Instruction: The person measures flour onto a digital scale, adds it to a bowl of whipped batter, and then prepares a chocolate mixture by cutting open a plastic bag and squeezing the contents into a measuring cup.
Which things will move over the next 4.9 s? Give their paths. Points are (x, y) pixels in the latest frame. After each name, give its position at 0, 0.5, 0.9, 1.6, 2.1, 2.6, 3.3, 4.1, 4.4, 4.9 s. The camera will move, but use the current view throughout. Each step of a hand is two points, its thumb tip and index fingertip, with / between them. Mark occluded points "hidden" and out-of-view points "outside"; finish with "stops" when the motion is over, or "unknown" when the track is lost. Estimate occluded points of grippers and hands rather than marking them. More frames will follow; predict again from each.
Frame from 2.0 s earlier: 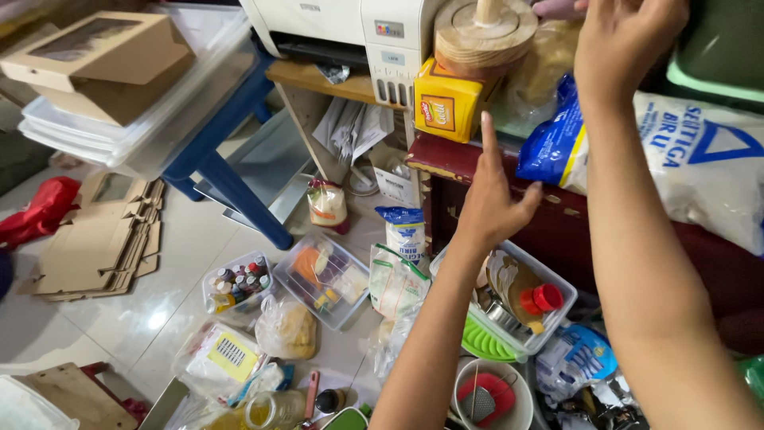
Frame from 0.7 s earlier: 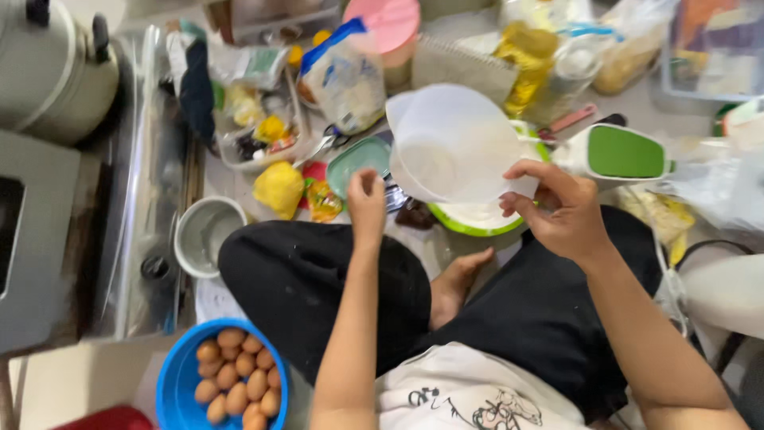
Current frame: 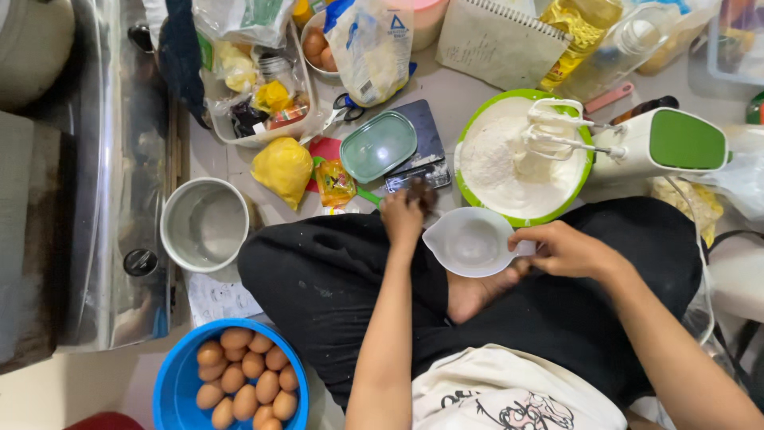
translucent plastic measuring cup: (473, 241) (441, 224) stops
knotted plastic bag of chocolate paste: (419, 196) (374, 219) (476, 271) (482, 293) (486, 293) (486, 294) (490, 298) (587, 301) (633, 280) (629, 280)
left hand: (414, 201)/(408, 194) (360, 211)/(361, 197) (468, 272)/(465, 262) (490, 287)/(484, 289) (497, 289)/(485, 295) (495, 289)/(488, 295) (492, 282)/(487, 300) (587, 268)/(578, 283) (641, 288)/(619, 250) (647, 307)/(603, 219)
right hand: (532, 260)/(506, 244) (475, 222)/(466, 209) (479, 257)/(472, 239) (478, 275)/(475, 274) (481, 274)/(477, 276) (482, 275)/(476, 277) (605, 236)/(629, 209) (651, 237)/(655, 242) (632, 267)/(623, 261) (612, 284)/(600, 270)

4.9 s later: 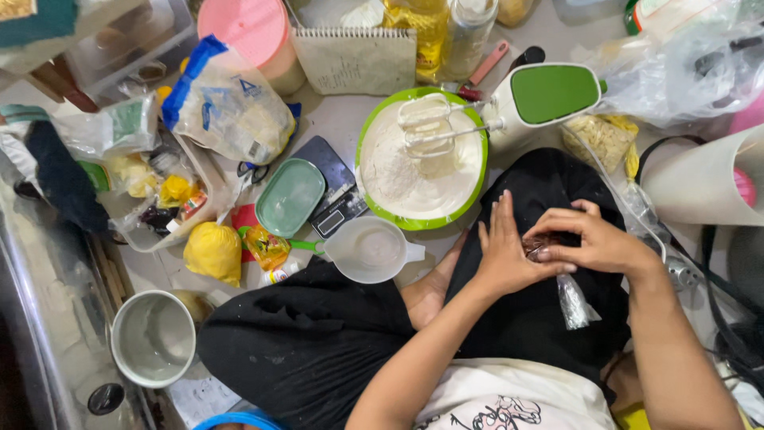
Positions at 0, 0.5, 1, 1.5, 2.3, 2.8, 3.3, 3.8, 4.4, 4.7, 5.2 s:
knotted plastic bag of chocolate paste: (543, 252) (535, 262) (549, 243) (537, 232) (500, 245) (374, 295) (259, 282) (265, 279) (259, 315) (289, 333) (375, 347)
black-handled scissors: (246, 178) (246, 178) (246, 178) (246, 178) (246, 178) (246, 178) (246, 178) (255, 187) (241, 224) (369, 322) (448, 256)
left hand: (569, 272)/(506, 195) (514, 298)/(511, 247) (567, 303)/(515, 230) (511, 248)/(503, 203) (502, 263)/(490, 263) (401, 310)/(375, 242) (250, 271)/(257, 268) (251, 267)/(265, 252) (251, 307)/(277, 286) (259, 317)/(294, 292) (375, 308)/(398, 318)
right hand: (541, 254)/(528, 242) (544, 243)/(537, 245) (555, 226)/(552, 220) (558, 225)/(550, 225) (515, 239)/(504, 242) (363, 292)/(357, 291) (256, 205)/(247, 194) (263, 179)/(257, 178) (234, 230)/(241, 227) (389, 330)/(399, 339) (464, 296)/(454, 269)

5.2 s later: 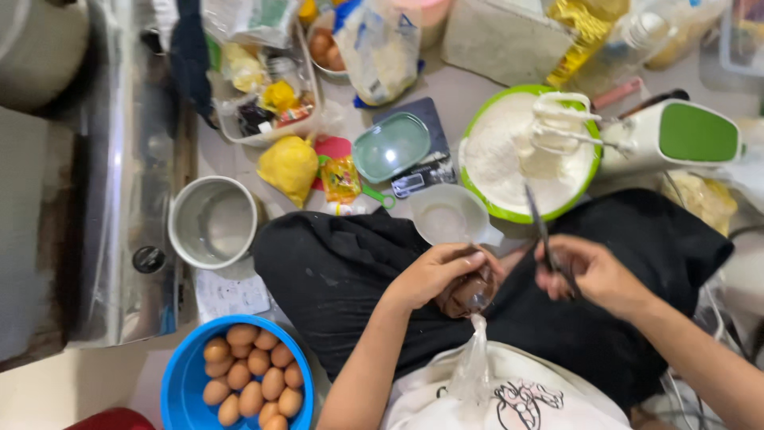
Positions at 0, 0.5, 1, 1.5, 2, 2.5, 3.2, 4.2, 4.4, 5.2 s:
knotted plastic bag of chocolate paste: (468, 293) (489, 316) (493, 302) (519, 299) (537, 302) (518, 294) (509, 265) (549, 220) (549, 219) (554, 213)
black-handled scissors: (546, 242) (535, 249) (532, 251) (570, 291) (588, 300) (567, 264) (537, 229) stops
left hand: (485, 256)/(500, 274) (521, 293)/(524, 294) (501, 273)/(511, 278) (527, 266)/(538, 273) (546, 274)/(550, 286) (527, 265)/(536, 278) (523, 262)/(504, 243) (541, 219)/(539, 222) (538, 215)/(540, 213) (540, 196)/(542, 202)
right hand: (547, 285)/(540, 259) (509, 294)/(510, 260) (524, 293)/(528, 249) (568, 335)/(562, 292) (586, 340)/(582, 309) (582, 278)/(578, 264) (536, 239)/(506, 234) (545, 209)/(542, 198) (539, 213)/(541, 204) (550, 189)/(547, 198)

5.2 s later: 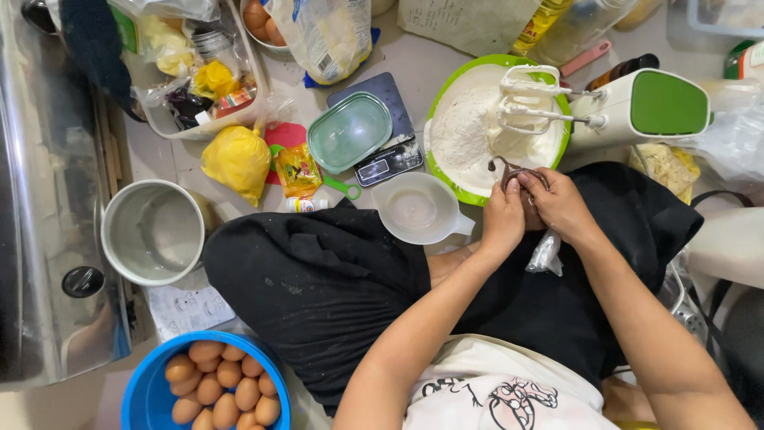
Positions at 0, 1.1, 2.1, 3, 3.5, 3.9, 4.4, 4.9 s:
knotted plastic bag of chocolate paste: (526, 197) (523, 200) (523, 196) (520, 189) (451, 228) (430, 221) stops
left hand: (512, 180)/(513, 184) (510, 190)/(518, 190) (512, 187)/(521, 199) (528, 195)/(514, 187) (462, 218)/(459, 214) (437, 220)/(433, 213) stops
right hand: (521, 172)/(518, 181) (508, 185)/(509, 178) (519, 184)/(517, 185) (530, 170)/(524, 171) (462, 223)/(450, 201) (445, 231)/(435, 198) (440, 231)/(435, 222) (446, 234)/(434, 226)

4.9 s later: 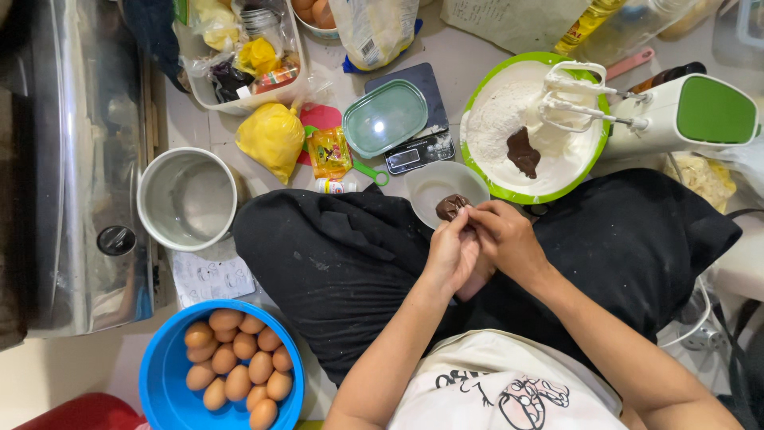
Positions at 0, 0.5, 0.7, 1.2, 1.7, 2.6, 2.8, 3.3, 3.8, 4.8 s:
knotted plastic bag of chocolate paste: (456, 211) (459, 213) (461, 217) (478, 236) (477, 233) (467, 231) (468, 229) (470, 229) (472, 229) (466, 224)
left hand: (464, 208)/(470, 206) (462, 200)/(478, 202) (458, 201)/(471, 203) (501, 240)/(486, 218) (496, 229)/(483, 222) (476, 221)/(489, 227) (480, 221)/(489, 225) (486, 221)/(490, 229) (490, 219)/(494, 232) (475, 232)/(480, 251)
right hand: (477, 224)/(466, 215) (477, 229)/(463, 226) (479, 245)/(471, 250) (506, 234)/(497, 229) (487, 231)/(484, 217) (450, 212)/(456, 222) (451, 212)/(460, 223) (451, 218)/(466, 228) (452, 211)/(461, 223) (455, 223)/(467, 239)

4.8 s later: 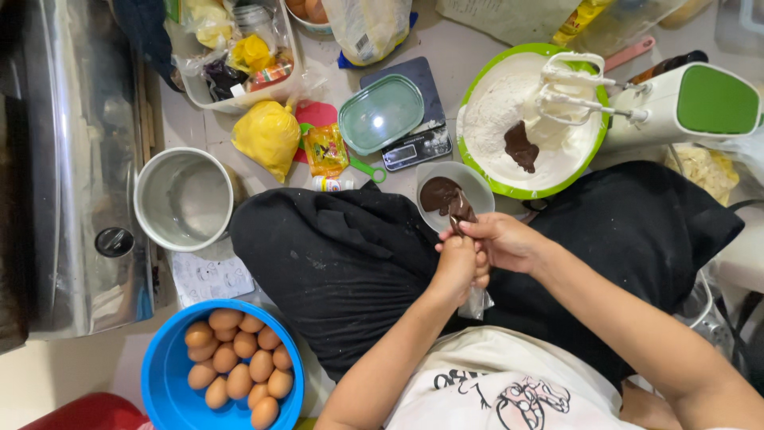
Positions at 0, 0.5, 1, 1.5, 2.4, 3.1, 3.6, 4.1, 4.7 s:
knotted plastic bag of chocolate paste: (462, 220) (459, 217) (462, 223) (480, 234) (475, 231) (485, 233) (480, 232) (469, 227) (472, 218)
left hand: (472, 228)/(477, 247) (482, 231)/(481, 251) (482, 234)/(482, 255) (500, 254)/(506, 262) (488, 242)/(488, 270) (492, 245)/(490, 273) (497, 247)/(493, 255) (475, 237)/(480, 251) (461, 235)/(471, 247)
right hand: (450, 219)/(462, 235) (442, 224)/(451, 233) (444, 227)/(450, 240) (464, 222)/(467, 244) (461, 226)/(466, 225) (465, 211)/(472, 210) (471, 197)/(467, 208) (468, 234)/(456, 238) (463, 237)/(462, 231)

